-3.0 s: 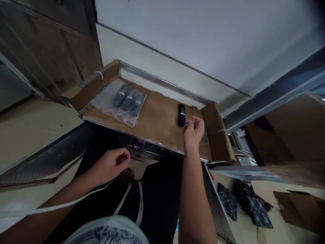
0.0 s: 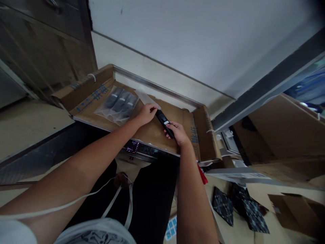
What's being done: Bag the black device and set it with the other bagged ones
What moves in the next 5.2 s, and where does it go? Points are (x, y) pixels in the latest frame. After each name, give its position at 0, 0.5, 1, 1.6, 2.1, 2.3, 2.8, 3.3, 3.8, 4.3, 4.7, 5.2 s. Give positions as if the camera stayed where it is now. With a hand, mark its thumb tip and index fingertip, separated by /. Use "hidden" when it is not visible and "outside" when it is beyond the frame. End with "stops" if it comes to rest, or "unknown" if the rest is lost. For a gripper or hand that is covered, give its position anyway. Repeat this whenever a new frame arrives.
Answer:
black device with white label: (166, 123) (165, 124) (166, 129) (165, 126) (166, 128) (168, 130) (168, 131) (168, 133) (167, 132) (166, 129) (163, 125) (167, 122)
translucent plastic sleeve bag: (147, 101) (148, 101) (149, 103) (148, 102) (148, 103) (149, 104) (149, 105) (152, 107) (158, 108) (157, 106) (159, 105) (168, 109)
left hand: (155, 109)/(159, 109) (155, 111)/(160, 112) (157, 114)/(162, 115) (155, 110)/(158, 110) (153, 114)/(160, 114) (154, 116)/(160, 116) (158, 117)/(163, 118) (160, 122)/(164, 121) (160, 122)/(162, 122) (162, 123)/(164, 123) (162, 121)/(163, 121) (163, 139)/(168, 121)
right hand: (166, 125)/(165, 125) (165, 126)/(166, 124) (162, 130)/(164, 116) (163, 125)/(163, 126) (163, 126)/(163, 117) (162, 126)/(162, 117) (161, 125)/(164, 120) (161, 124)/(169, 123) (163, 122)/(169, 124) (167, 117)/(171, 126) (166, 116)/(170, 125) (172, 113)/(173, 119)

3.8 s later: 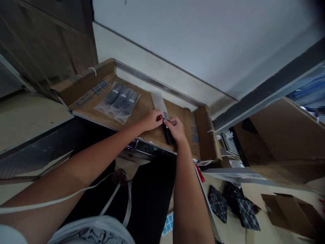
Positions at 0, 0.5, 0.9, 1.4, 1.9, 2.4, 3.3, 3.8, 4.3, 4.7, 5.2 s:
black device with white label: (168, 131) (167, 127) (164, 123) (169, 120) (168, 117) (166, 117) (165, 117) (170, 116) (168, 119) stops
translucent plastic sleeve bag: (159, 106) (159, 104) (161, 103) (170, 108) (168, 106) (169, 107) (168, 111) (170, 115) (169, 118) stops
left hand: (162, 120)/(164, 120) (164, 121)/(165, 121) (163, 120)/(164, 119) (163, 138)/(170, 120) (166, 132)/(167, 118) (166, 131)/(165, 115) (165, 124)/(162, 117) (163, 120)/(160, 118) (159, 119)/(163, 119) (157, 121)/(161, 121) (150, 122)/(153, 122)
right hand: (164, 120)/(171, 123) (168, 116)/(173, 125) (167, 114)/(171, 123) (174, 112)/(174, 118) (173, 115)/(173, 119) (170, 117)/(170, 121) (169, 118)/(169, 123) (168, 126)/(168, 128) (161, 125)/(167, 123) (168, 126)/(168, 120) (169, 127)/(168, 119)

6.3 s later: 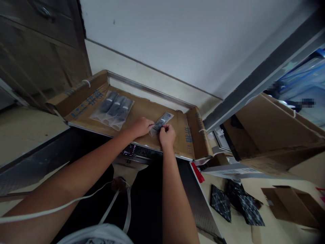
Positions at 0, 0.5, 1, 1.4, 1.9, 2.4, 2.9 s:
black device with white label: (162, 122) (163, 122) (160, 120) (159, 121) (137, 112) (135, 110) (133, 111)
translucent plastic sleeve bag: (161, 123) (162, 123) (159, 121) (157, 124) (136, 115) (134, 113) (132, 113)
left hand: (153, 126)/(154, 128) (154, 128)/(154, 130) (151, 129)/(153, 128) (124, 153)/(126, 154) (108, 157)/(109, 156) (123, 153)/(125, 153) (124, 151)/(127, 147)
right hand: (163, 128)/(162, 127) (163, 128)/(162, 127) (163, 128)/(161, 127) (161, 122)/(163, 121) (139, 110)/(141, 111) (137, 111)/(138, 110) (143, 112)/(140, 111)

